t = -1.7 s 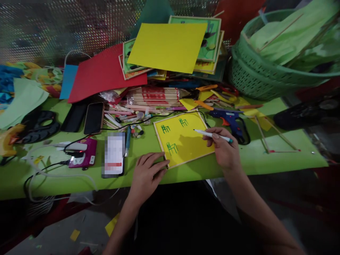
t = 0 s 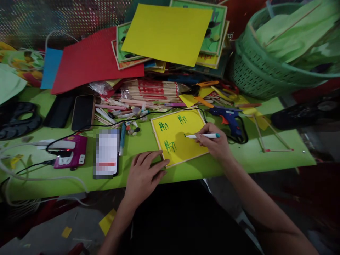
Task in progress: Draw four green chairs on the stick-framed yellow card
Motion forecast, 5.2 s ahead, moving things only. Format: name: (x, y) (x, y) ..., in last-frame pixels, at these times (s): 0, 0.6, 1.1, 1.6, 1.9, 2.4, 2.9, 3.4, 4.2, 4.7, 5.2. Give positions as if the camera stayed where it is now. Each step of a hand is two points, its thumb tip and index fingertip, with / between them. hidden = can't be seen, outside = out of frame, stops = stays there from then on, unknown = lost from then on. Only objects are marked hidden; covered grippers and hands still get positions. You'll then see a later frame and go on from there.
white marker with green end: (203, 136) (207, 140) (207, 140) (206, 137) (207, 137) (207, 138) (210, 136) (210, 136) (212, 138) (212, 138) (214, 134)
right hand: (196, 135)/(200, 136) (198, 139)/(202, 141) (199, 140)/(203, 142) (199, 136)/(203, 138) (199, 136)/(202, 138) (199, 137)/(203, 138) (203, 134)/(207, 137) (203, 134)/(207, 137) (204, 137)/(209, 140) (204, 137)/(209, 140) (208, 132)/(209, 133)

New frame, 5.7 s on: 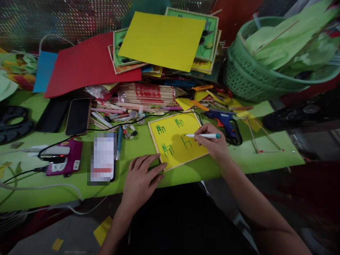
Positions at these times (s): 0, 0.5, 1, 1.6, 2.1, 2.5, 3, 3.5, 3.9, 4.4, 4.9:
right hand: (195, 136)/(197, 136) (192, 137)/(195, 137) (194, 138)/(198, 140) (196, 141)/(200, 143) (196, 141)/(201, 145) (200, 135)/(201, 133) (194, 137)/(198, 138) (194, 138)/(198, 139) (195, 137)/(200, 139) stops

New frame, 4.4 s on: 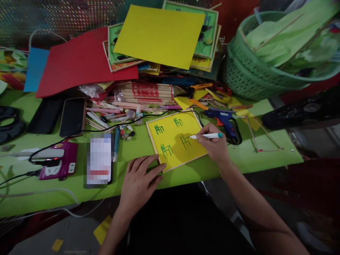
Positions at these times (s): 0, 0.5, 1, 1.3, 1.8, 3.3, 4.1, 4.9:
right hand: (197, 135)/(201, 137) (196, 135)/(201, 137) (198, 134)/(201, 137) (198, 134)/(201, 136) (198, 136)/(202, 138) (202, 132)/(203, 129) (200, 137)/(203, 137) (200, 140)/(203, 141)

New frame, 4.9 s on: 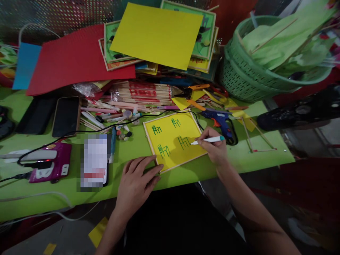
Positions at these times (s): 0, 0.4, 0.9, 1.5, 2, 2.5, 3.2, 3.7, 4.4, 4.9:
white marker with green end: (208, 140) (204, 137) (196, 138) (196, 137) (196, 138) (197, 137) (200, 139) (199, 141) (204, 138) (205, 137)
right hand: (197, 140)/(200, 142) (194, 137)/(198, 136) (186, 139)/(192, 138) (187, 138)/(193, 137) (186, 138)/(192, 138) (188, 138)/(193, 137) (190, 140)/(196, 140) (190, 141)/(195, 142) (194, 138)/(198, 138) (195, 137)/(199, 138)

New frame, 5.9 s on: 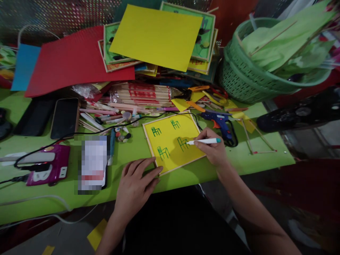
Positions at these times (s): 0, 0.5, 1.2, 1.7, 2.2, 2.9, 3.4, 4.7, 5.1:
white marker with green end: (204, 141) (204, 136) (199, 142) stops
right hand: (194, 141)/(199, 142) (195, 137)/(196, 133) (188, 143)/(194, 142) (188, 143)/(192, 143) (190, 142)/(195, 142) stops

